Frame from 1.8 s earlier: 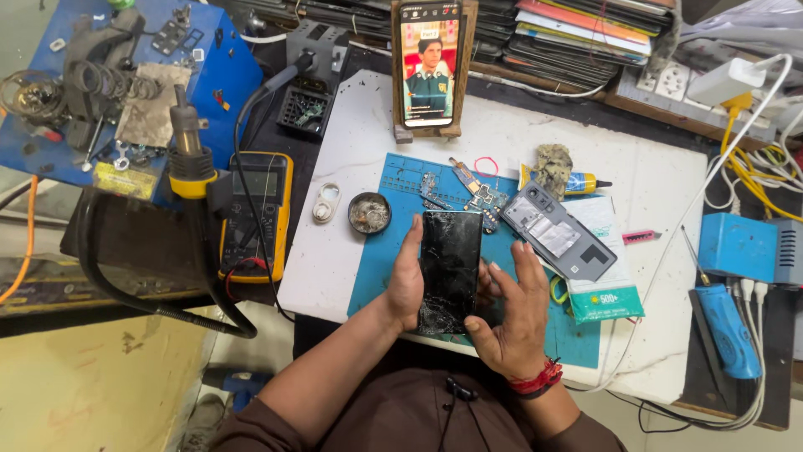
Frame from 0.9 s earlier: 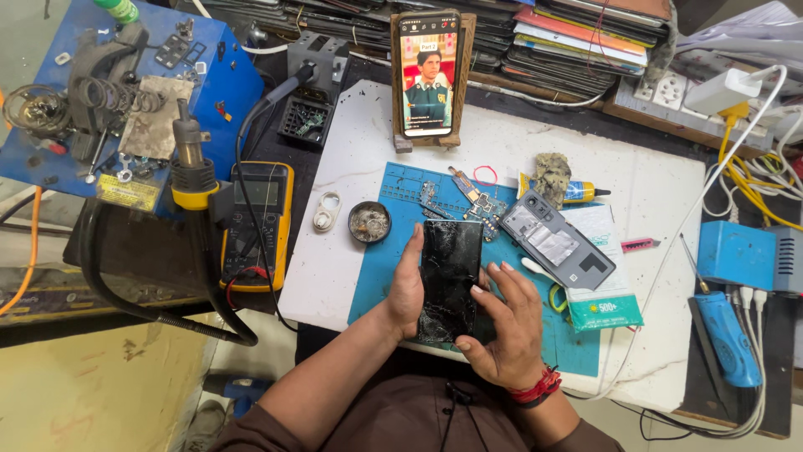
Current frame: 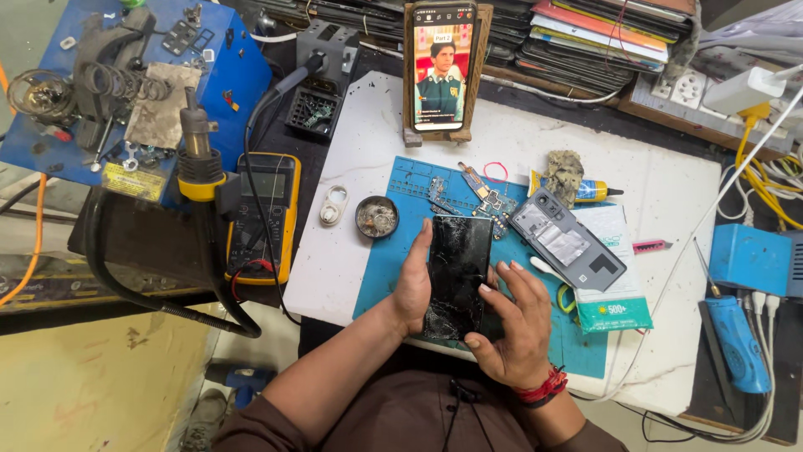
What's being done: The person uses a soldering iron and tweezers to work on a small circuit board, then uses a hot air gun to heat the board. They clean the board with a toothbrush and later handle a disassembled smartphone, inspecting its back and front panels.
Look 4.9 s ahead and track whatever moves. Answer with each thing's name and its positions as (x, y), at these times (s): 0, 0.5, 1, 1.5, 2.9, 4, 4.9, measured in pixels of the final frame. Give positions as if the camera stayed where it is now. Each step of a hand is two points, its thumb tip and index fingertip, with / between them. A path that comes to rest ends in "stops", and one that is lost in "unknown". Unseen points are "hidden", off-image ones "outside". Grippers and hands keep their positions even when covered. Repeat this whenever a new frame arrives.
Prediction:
left hand: (426, 219)/(486, 251) (422, 219)/(481, 248) (416, 218)/(479, 244) (416, 218)/(480, 248) (409, 211)/(485, 253) (434, 225)/(480, 252) (457, 249)/(475, 270)
right hand: (464, 332)/(487, 287) (466, 330)/(489, 285) (469, 327)/(492, 282) (473, 320)/(495, 275) (472, 302)/(495, 266) (474, 312)/(492, 276) (498, 267)/(479, 237)

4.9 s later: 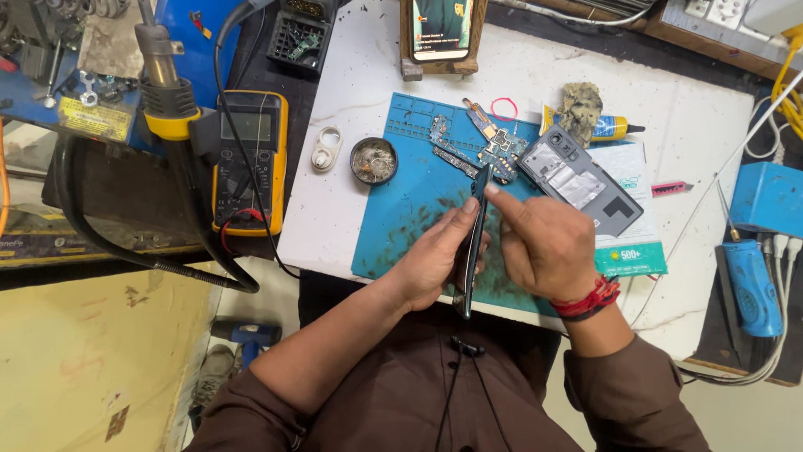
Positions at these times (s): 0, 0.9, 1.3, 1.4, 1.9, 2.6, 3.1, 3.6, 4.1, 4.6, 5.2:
smartphone with cracked screen and open back: (472, 242) (470, 234) (477, 215) (478, 217) (483, 242) (481, 242) (485, 236) (474, 221) (480, 227) (479, 227) (489, 214)
left hand: (466, 202)/(485, 224) (462, 195)/(480, 217) (466, 210)/(475, 197) (478, 217)/(471, 187) (482, 253)/(467, 220) (480, 249)/(461, 223) (477, 251)/(458, 204) (449, 228)/(434, 206) (446, 233)/(433, 212) (450, 235)/(431, 213) (485, 239)/(468, 188)
right hand: (511, 221)/(491, 188) (478, 312)/(503, 276) (507, 261)/(513, 248) (510, 259)/(517, 246) (514, 253)/(519, 239) (502, 247)/(518, 235) (500, 242)/(523, 221) (501, 254)/(535, 212) (444, 270)/(456, 217) (521, 249)/(554, 215) (508, 265)/(530, 259)

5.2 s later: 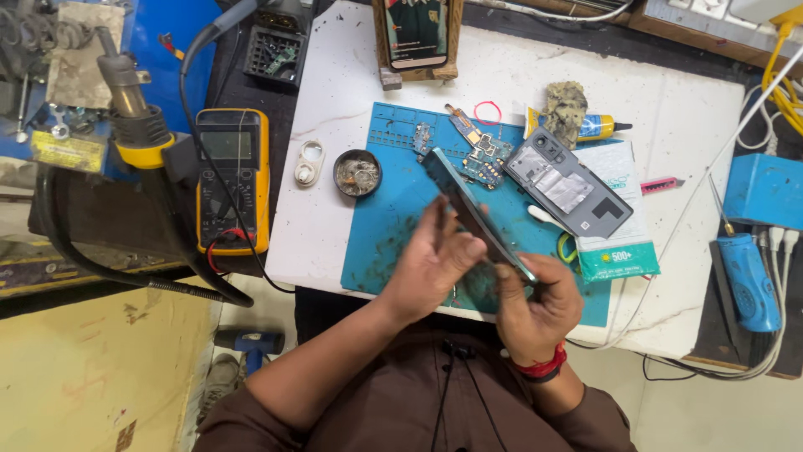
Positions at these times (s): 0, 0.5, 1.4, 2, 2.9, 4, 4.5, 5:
smartphone with cracked screen and open back: (478, 216) (467, 218) (465, 212) (478, 253) (477, 228) (483, 226) (444, 227) (443, 229)
left hand: (474, 243)/(456, 189) (475, 236)/(480, 206) (472, 235)/(454, 187) (477, 266)/(488, 221) (475, 247)/(476, 198) (470, 235)/(480, 210) (415, 199)/(470, 188) (411, 197)/(477, 196)
right hand: (500, 267)/(521, 261) (463, 289)/(488, 272) (479, 283)/(507, 261) (513, 236)/(494, 199) (499, 297)/(504, 280) (524, 256)/(516, 282) (454, 329)/(467, 267) (441, 312)/(459, 261)

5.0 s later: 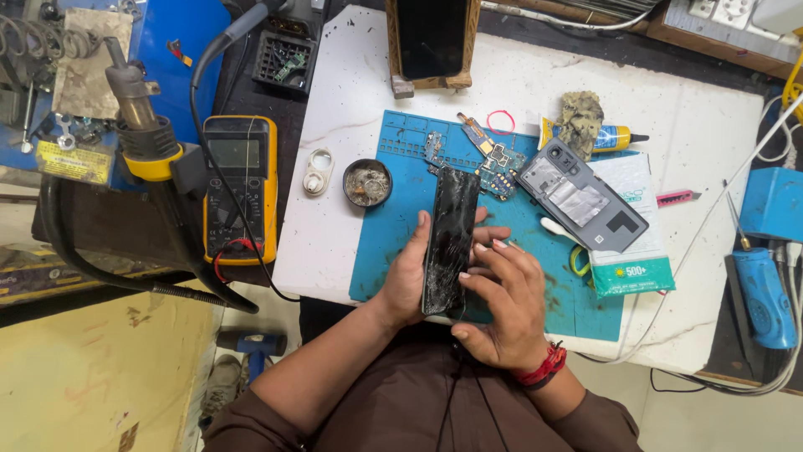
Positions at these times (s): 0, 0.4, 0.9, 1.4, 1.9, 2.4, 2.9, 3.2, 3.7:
smartphone with cracked screen and open back: (449, 242) (446, 241) (439, 242) (471, 247) (470, 241) (463, 255) stops
phone back cover, green outside and grey inside: (581, 198) (581, 198) (578, 201) (705, 202) (561, 213) (590, 234) (557, 238) (479, 237) (476, 240)
left hand: (417, 210)/(484, 209) (407, 206)/(481, 208) (410, 212)/(472, 205) (464, 245)/(477, 221) (463, 240)/(475, 220) (417, 213)/(463, 221) (409, 212)/(459, 219) (415, 226)/(469, 224) (445, 236)/(470, 224)
right hand: (448, 328)/(466, 275) (458, 310)/(474, 269) (576, 224)/(627, 186) (695, 245)/(689, 217) (638, 233)/(563, 196) (598, 270)/(583, 207) (568, 265)/(562, 214) (468, 283)/(491, 242) (457, 279)/(483, 236)

